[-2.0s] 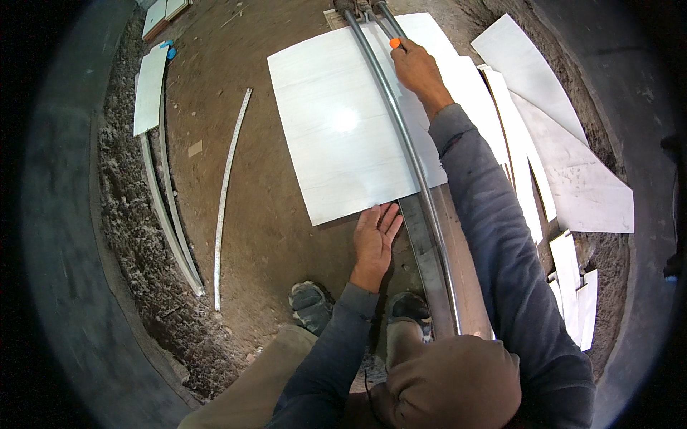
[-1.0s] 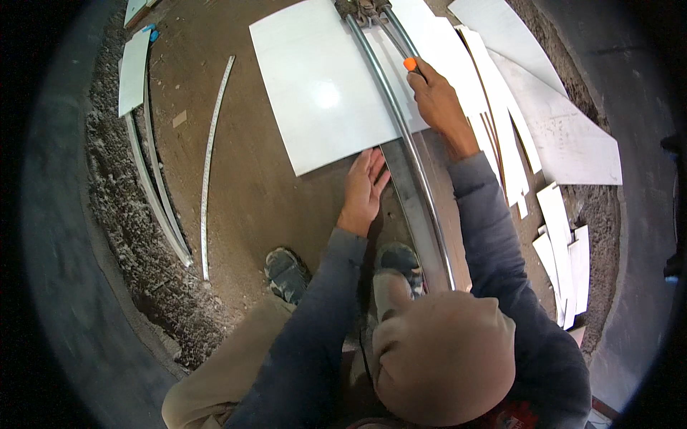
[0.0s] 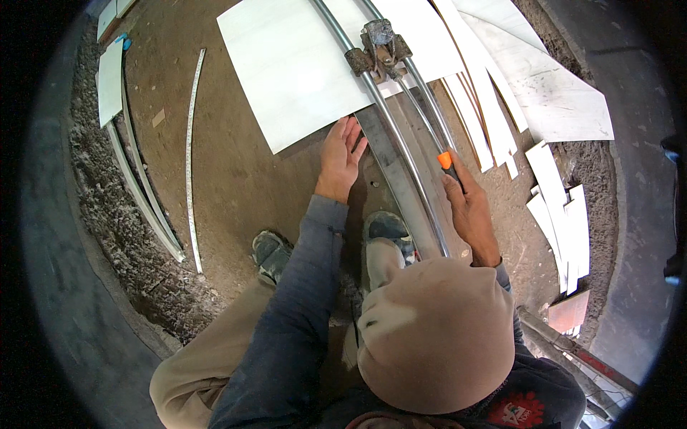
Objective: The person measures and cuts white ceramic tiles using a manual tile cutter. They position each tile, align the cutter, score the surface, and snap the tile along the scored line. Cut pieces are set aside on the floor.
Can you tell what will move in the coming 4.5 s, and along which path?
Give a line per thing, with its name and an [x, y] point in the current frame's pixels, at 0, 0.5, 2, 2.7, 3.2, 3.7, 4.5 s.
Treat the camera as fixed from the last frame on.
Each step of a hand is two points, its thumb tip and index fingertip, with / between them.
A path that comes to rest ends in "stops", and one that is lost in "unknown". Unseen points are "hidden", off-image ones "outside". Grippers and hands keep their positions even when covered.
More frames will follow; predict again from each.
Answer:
tile cutter sliding carriage with orange and black handle: [442, 157] [445, 165] [448, 176] [447, 177] [448, 179] [447, 178] outside
left hand: [341, 120]/[349, 117] [342, 120]/[348, 117] [344, 122]/[347, 117] [355, 118]/[354, 119] [360, 121]/[352, 119] [361, 122]/[352, 119] [365, 129]/[358, 124]
right hand: [447, 179]/[452, 154] [450, 186]/[455, 160] [451, 197]/[456, 171] [452, 200]/[456, 174] [452, 201]/[458, 174] [451, 199]/[456, 173] [353, 5]/outside

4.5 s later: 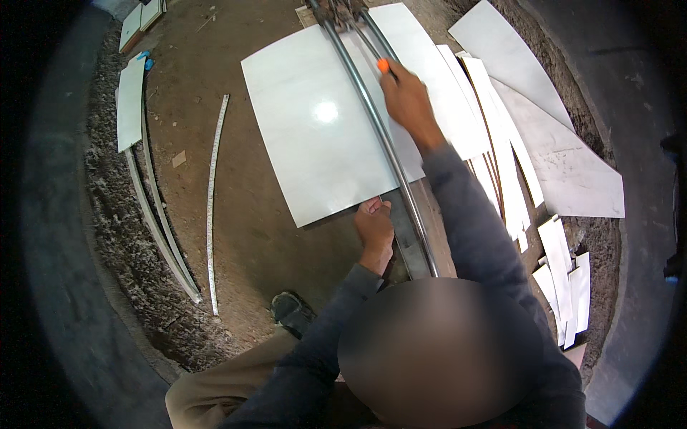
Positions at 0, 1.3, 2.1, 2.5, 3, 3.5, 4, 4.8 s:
tile cutter sliding carriage with orange and black handle: [382, 64] [361, 6] [366, 22] [367, 24] [369, 29] [363, 17] stops
large white ceramic tile: [346, 113] [338, 110] [347, 104] [344, 110] [341, 113] [325, 113] [333, 116] [327, 116]
left hand: [387, 203]/[380, 196] [314, 206]/[323, 200] [295, 191]/[298, 189] stops
right hand: [386, 75]/[387, 62] [368, 7]/[379, 9] [367, 34]/[372, 38] [362, 32]/[368, 39] [364, 36]/[368, 42] [374, 18]/[382, 28] [462, 145]/[456, 150] [487, 127]/[483, 125]

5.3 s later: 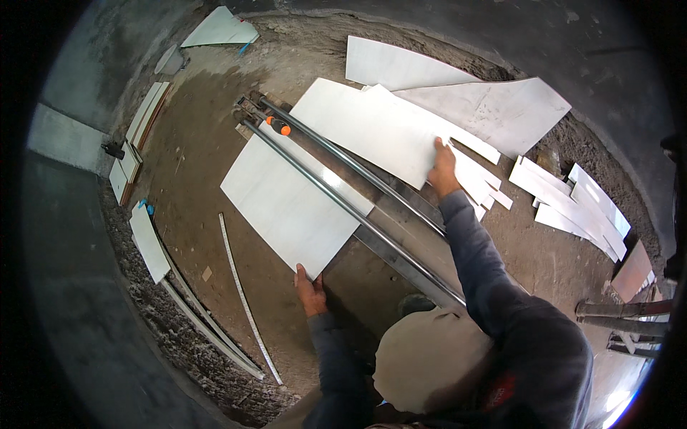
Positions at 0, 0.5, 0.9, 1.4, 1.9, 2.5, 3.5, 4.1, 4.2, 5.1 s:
large white ceramic tile: [294, 198] [292, 198] [295, 192] [289, 202] [289, 202] [289, 202] [289, 202] [294, 200] [295, 200] [309, 181]
rectangular white cut tile piece: [370, 128] [410, 118] [406, 72] [134, 232] [175, 349] [171, 349] [187, 364] stops
left hand: [296, 264]/[301, 260] [298, 266]/[301, 265] [308, 267]/[303, 264] [219, 300]/[238, 256] [193, 367]/[179, 339] [187, 367]/[191, 339] [201, 378]/[185, 354] [290, 248]/[283, 251] [290, 249]/[284, 249] [299, 227]/[287, 221]
right hand: [437, 137]/[433, 140] [493, 143]/[486, 142] [559, 80]/[545, 71] [75, 184]/[63, 150] [167, 372]/[160, 367] [189, 319]/[171, 311] [317, 252]/[323, 253] [339, 236]/[337, 241] [343, 235]/[341, 241] [364, 233]/[361, 227]

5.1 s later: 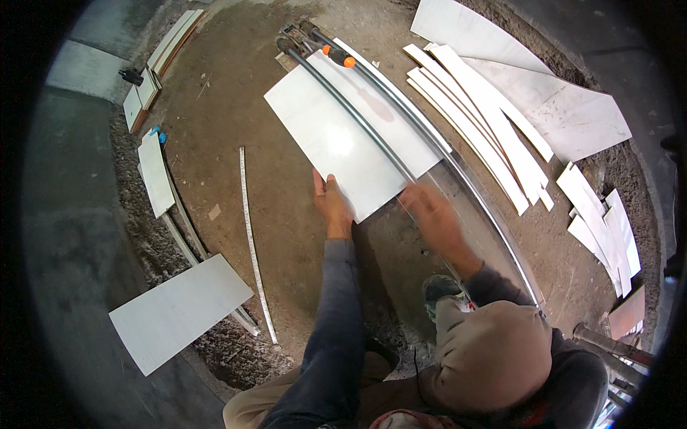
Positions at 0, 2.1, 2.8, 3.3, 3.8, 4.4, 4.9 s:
tile cutter sliding carriage with orange and black handle: [326, 49] [326, 49] [321, 35] [475, 198] [482, 212] [483, 228] [482, 227]
left hand: [332, 176]/[318, 166] [346, 177]/[333, 165] [328, 189]/[320, 186] [372, 99]/[357, 96] [385, 109]/[378, 106] [380, 143]/[373, 130] [363, 189]/[362, 186]
right hand: [413, 197]/[408, 190] [443, 128]/[440, 124] [323, 33]/[335, 37] [499, 232]/[497, 206] [500, 245]/[501, 222] [494, 252]/[497, 233] [493, 252]/[497, 232]

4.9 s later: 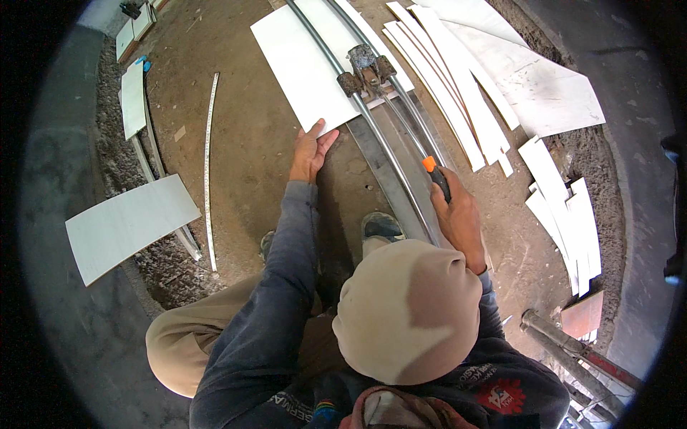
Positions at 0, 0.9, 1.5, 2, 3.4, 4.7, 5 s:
tile cutter sliding carriage with orange and black handle: [427, 161] [335, 16] [327, 5] [351, 33] [428, 164] [426, 171] [424, 170]
left hand: [320, 119]/[320, 119] [333, 138]/[340, 136] [329, 146]/[334, 143] [324, 139]/[334, 137] [338, 124]/[342, 126] stops
right hand: [437, 189]/[443, 171] [335, 23]/[338, 14] [325, 10]/[329, 2] [354, 40]/[354, 29] [438, 189]/[441, 160] [437, 195]/[442, 166] [435, 195]/[440, 165]

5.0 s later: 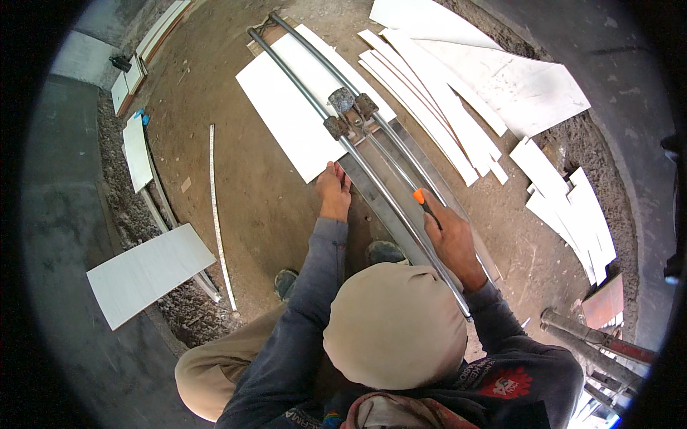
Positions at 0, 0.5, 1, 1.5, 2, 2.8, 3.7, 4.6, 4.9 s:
tile cutter sliding carriage with orange and black handle: [418, 194] [418, 196] [407, 181] [343, 101] [314, 70] [298, 55] [279, 29] [290, 39] [295, 46]
left hand: [328, 162]/[333, 163] [328, 163]/[332, 163] [325, 164]/[331, 166] [333, 164]/[338, 167] [333, 164]/[338, 167] [332, 165]/[337, 164] [315, 179]/[317, 175] stops
right hand: [428, 219]/[428, 189] [428, 221]/[430, 191] [415, 207]/[415, 177] [355, 118]/[352, 98] [321, 83]/[321, 70] [300, 64]/[302, 52] [279, 29]/[291, 27] [289, 42]/[303, 45] [291, 47]/[307, 54]

